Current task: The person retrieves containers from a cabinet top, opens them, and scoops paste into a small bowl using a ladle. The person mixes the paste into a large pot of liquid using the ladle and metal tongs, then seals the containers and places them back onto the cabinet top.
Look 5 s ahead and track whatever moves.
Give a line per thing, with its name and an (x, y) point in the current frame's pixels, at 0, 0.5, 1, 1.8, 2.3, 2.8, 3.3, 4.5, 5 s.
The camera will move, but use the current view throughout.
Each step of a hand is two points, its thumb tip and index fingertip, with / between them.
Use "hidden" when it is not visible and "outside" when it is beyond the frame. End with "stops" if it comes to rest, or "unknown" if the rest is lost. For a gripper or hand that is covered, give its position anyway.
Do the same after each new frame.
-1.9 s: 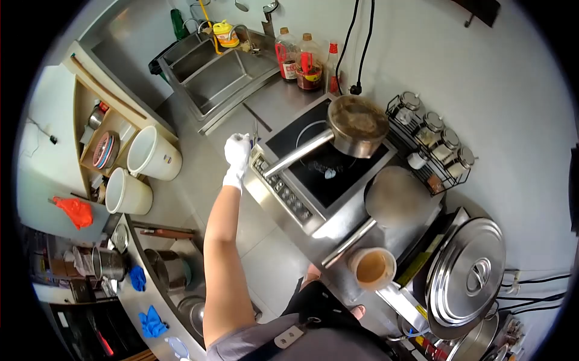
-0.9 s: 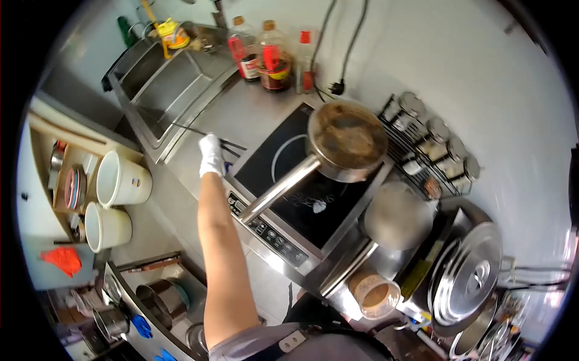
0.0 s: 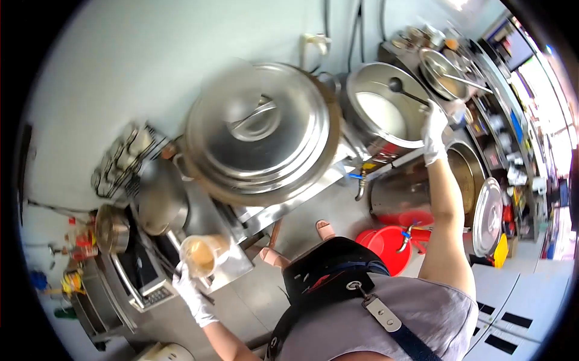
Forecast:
pair of long dark chopsticks: (183, 275) (211, 290) (241, 286) (277, 236) (281, 232) (284, 240) (286, 243) (276, 232) (327, 159)
small black ladle: (412, 96) (411, 117) (308, 265) (339, 245) (346, 255) (347, 259) (342, 236) (359, 226) (403, 159)
clear plastic tub of tan paste: (202, 255) (224, 263) (274, 264) (314, 245) (316, 244) (318, 248) (322, 250) (317, 234) (363, 169)
left hand: (185, 266)/(185, 262) (213, 283)/(204, 271) (258, 285)/(248, 270) (295, 257)/(293, 246) (297, 255)/(295, 249) (300, 260)/(297, 247) (305, 263)/(300, 248) (301, 247)/(296, 236) (354, 178)/(348, 165)
right hand: (431, 102)/(427, 100) (430, 126)/(427, 122) (353, 271)/(337, 266) (366, 262)/(361, 258) (370, 264)/(364, 261) (362, 254)/(358, 255) (364, 215)/(355, 223) (387, 202)/(378, 210) (431, 146)/(421, 149)

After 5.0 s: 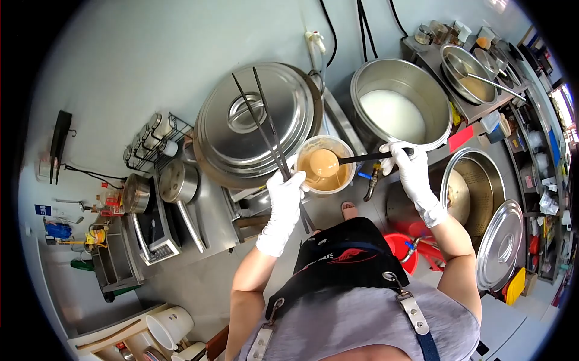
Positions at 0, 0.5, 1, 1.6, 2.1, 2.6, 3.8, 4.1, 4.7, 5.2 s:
pair of long dark chopsticks: (278, 153) (318, 110) (310, 154) (212, 264) (184, 249) (174, 190) (390, 121) (392, 120) (393, 118) (380, 113)
small black ladle: (356, 159) (400, 104) (420, 88) (400, 108) (408, 106) (404, 110) stops
clear plastic tub of tan paste: (324, 166) (357, 124) (345, 137) (207, 230) (195, 225) (198, 216) stops
left hand: (302, 174)/(300, 160) (341, 125)/(337, 113) (326, 144)/(316, 130) (203, 256)/(204, 256) (191, 243)/(192, 243) (179, 185)/(173, 185) (389, 128)/(388, 130) (389, 128)/(388, 129) (388, 126)/(387, 127) (379, 122)/(377, 125)
right hand: (393, 146)/(383, 150) (436, 92)/(425, 97) (441, 87)/(436, 88) (403, 107)/(404, 106) (412, 110)/(412, 108) (404, 110)/(405, 111) (409, 110)/(410, 115) (407, 109)/(408, 113) (406, 105)/(406, 110) (403, 108)/(403, 113)

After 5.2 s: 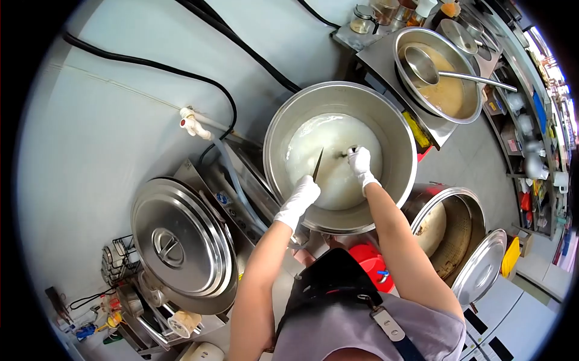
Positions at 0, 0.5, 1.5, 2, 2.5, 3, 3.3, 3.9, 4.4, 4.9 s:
pair of long dark chopsticks: (316, 171) (324, 173) (330, 177) (324, 179) (329, 180) (325, 177) (324, 173) (323, 173) (330, 177) (322, 177)
left hand: (315, 186)/(315, 189) (323, 189)/(325, 188) (326, 191)/(326, 189) (323, 193)/(321, 191) (326, 195)/(325, 191) (322, 195)/(322, 194) (319, 190)/(320, 188) (318, 189)/(317, 189) (323, 192)/(323, 192) (316, 190)/(316, 190)
right hand: (347, 148)/(349, 153) (353, 144)/(350, 148) (355, 148)/(355, 153) (355, 150)/(353, 153) (354, 150)/(355, 154) (359, 147)/(357, 150) (360, 146)/(358, 148) (359, 146)/(356, 148) (353, 150)/(353, 151) (348, 153)/(349, 159)

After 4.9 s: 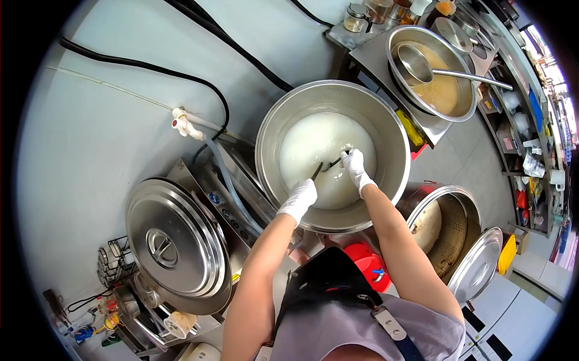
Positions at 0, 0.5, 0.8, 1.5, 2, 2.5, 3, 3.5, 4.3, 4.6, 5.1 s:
pair of long dark chopsticks: (315, 176) (309, 169) (305, 169) (309, 170) (309, 172) (313, 175) (321, 175) (305, 163) (305, 169) (307, 168) (315, 170)
small black ladle: (335, 162) (344, 164) (345, 159) (344, 150) (336, 152) (336, 154) (342, 154) (343, 152) (340, 147) stops
right hand: (341, 152)/(342, 158) (346, 154)/(350, 159) (346, 153)/(350, 158) (348, 148)/(350, 150) (346, 145)/(345, 147) (347, 146)/(345, 149) (351, 147)/(350, 152) (349, 148)/(350, 151) (348, 146)/(349, 148) (348, 144)/(348, 145) (349, 142)/(348, 143)

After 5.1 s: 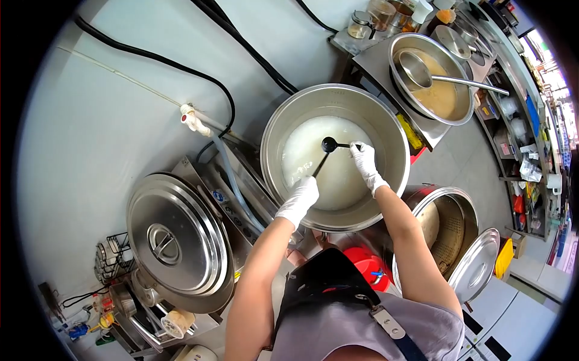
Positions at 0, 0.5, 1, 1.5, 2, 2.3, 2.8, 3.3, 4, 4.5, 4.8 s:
pair of long dark chopsticks: (318, 171) (315, 168) (318, 163) (308, 159) (306, 163) (309, 164) (308, 163) (313, 170) (307, 165) (309, 167) (319, 169)
small black ladle: (341, 145) (343, 146) (349, 145) (346, 157) (345, 158) (343, 141) (339, 143) (341, 147) (330, 156) (337, 150) (338, 151)
left hand: (311, 187)/(310, 187) (309, 180)/(308, 180) (311, 176)/(308, 176) (301, 175)/(297, 170) (299, 178)/(296, 176) (301, 179)/(298, 175) (304, 175)/(300, 175) (310, 184)/(310, 185) (305, 179)/(304, 180) (305, 181)/(304, 182) (311, 184)/(311, 185)
right hand: (351, 144)/(350, 145) (352, 142)/(351, 144) (354, 144)/(356, 145) (350, 150)/(350, 155) (349, 152)/(351, 153) (352, 141)/(352, 143) (350, 141)/(348, 143) (343, 149)/(345, 149) (334, 160)/(337, 161) (345, 147)/(344, 150) (351, 144)/(349, 148)

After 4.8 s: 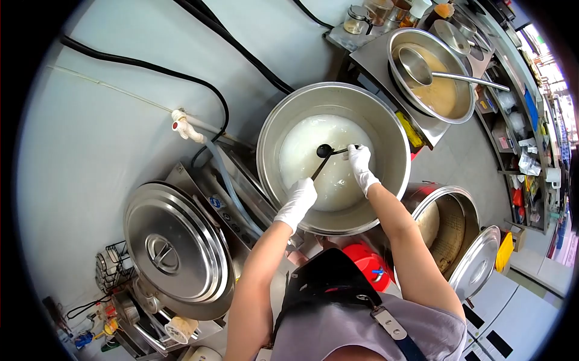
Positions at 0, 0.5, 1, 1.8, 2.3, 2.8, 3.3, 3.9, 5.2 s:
pair of long dark chopsticks: (318, 171) (312, 168) (310, 170) (300, 171) (307, 181) (299, 175) (289, 188) (303, 223) outside
small black ladle: (337, 152) (342, 151) (345, 150) (345, 157) (349, 147) (346, 149) (354, 153) (356, 187) outside
left hand: (310, 187)/(309, 188) (305, 181)/(301, 180) (304, 185)/(299, 184) (299, 186)/(296, 186) (305, 192)/(304, 193) (295, 189)/(293, 189) (280, 208)/(276, 193) (290, 235)/(285, 219) outside
right hand: (350, 145)/(347, 148) (358, 140)/(356, 148) (350, 146)/(352, 151) (348, 153)/(351, 154) (355, 146)/(357, 147) (351, 151)/(354, 151) (372, 179)/(369, 170) (382, 184)/(381, 177) outside

